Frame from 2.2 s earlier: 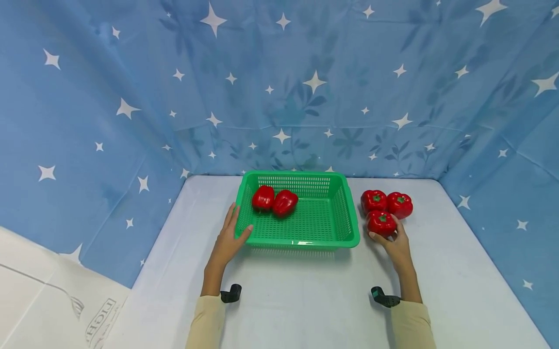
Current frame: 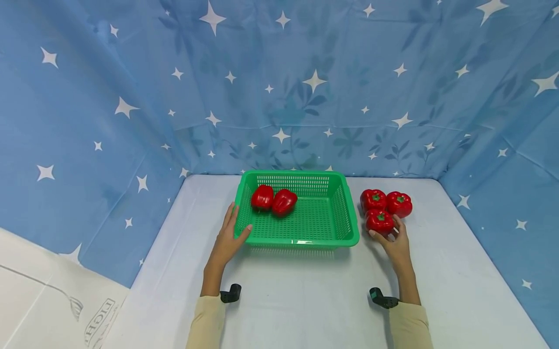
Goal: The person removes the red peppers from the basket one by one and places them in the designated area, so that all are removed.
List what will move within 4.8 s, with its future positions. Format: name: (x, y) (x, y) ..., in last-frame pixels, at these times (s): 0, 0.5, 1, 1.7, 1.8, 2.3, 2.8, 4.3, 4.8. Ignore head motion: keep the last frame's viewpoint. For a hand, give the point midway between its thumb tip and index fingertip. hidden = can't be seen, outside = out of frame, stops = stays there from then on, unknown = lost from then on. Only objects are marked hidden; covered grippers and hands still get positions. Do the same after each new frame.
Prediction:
right hand: (389, 222) (393, 220) (399, 217) (392, 198) (387, 194) (363, 174) (330, 171) (290, 195) (287, 195)

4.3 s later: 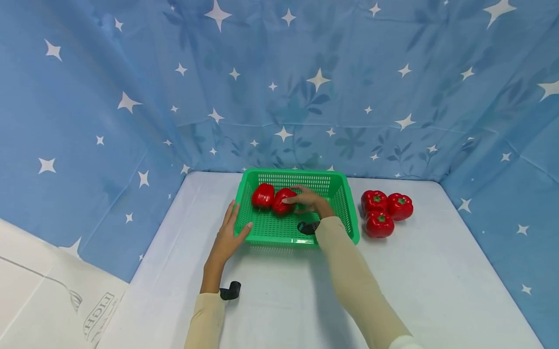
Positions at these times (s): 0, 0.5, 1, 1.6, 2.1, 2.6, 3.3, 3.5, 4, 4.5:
red bell pepper: (284, 202) (284, 201) (285, 200) (285, 198) (288, 200) (291, 197) (296, 191) (297, 189) (307, 179) (327, 179)
right hand: (291, 194) (288, 195) (289, 195) (291, 193) (294, 196) (295, 194) (300, 186) (302, 183) (313, 173) (333, 172)

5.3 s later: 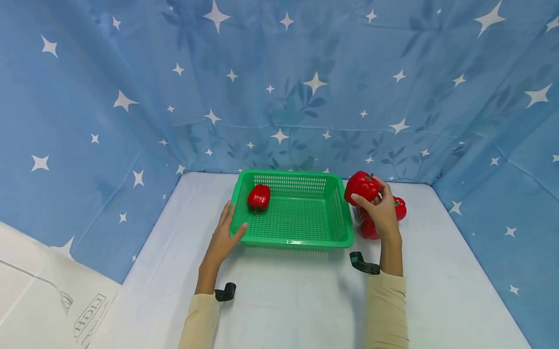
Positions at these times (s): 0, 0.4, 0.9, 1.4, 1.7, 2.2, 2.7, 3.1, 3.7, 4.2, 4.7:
red bell pepper: (362, 188) (393, 196) (412, 217) (407, 236) (403, 237) (402, 235) (400, 235) (400, 233) stops
right hand: (370, 185) (400, 193) (423, 215) (415, 232) (412, 234) (410, 235) (407, 234) stops

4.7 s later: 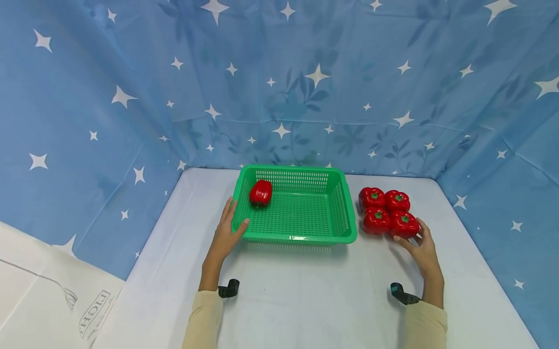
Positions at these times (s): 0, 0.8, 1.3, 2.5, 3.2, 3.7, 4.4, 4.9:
right hand: (412, 226) (424, 219) (417, 197) (299, 185) (277, 189) (270, 192) stops

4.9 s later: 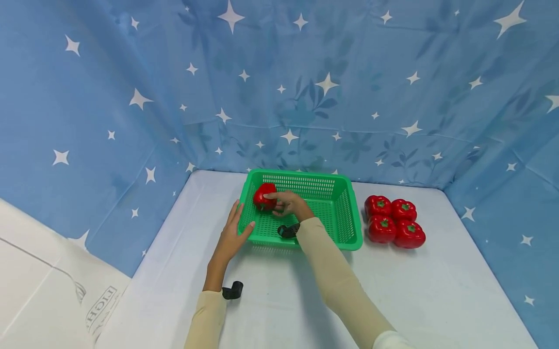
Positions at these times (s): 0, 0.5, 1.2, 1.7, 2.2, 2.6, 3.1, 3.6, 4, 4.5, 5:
red bell pepper: (266, 197) (271, 192) (281, 185) (289, 179) (296, 179) (300, 183) (311, 189) (325, 196) (340, 201) (366, 212) (385, 231)
right hand: (274, 196) (280, 192) (287, 182) (297, 174) (305, 174) (312, 177) (323, 180) (338, 188) (351, 193) (377, 207) (397, 228)

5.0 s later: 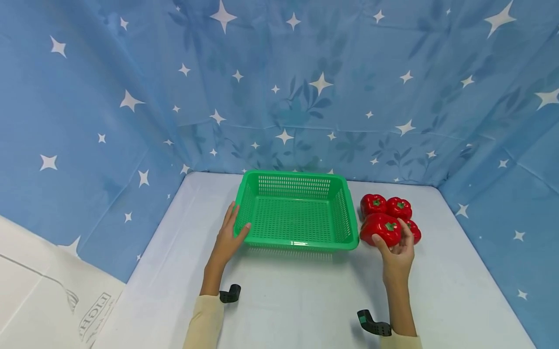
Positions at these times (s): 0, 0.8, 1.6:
red bell pepper: (381, 230) (386, 252) (384, 251)
right hand: (392, 227) (394, 249) (393, 249)

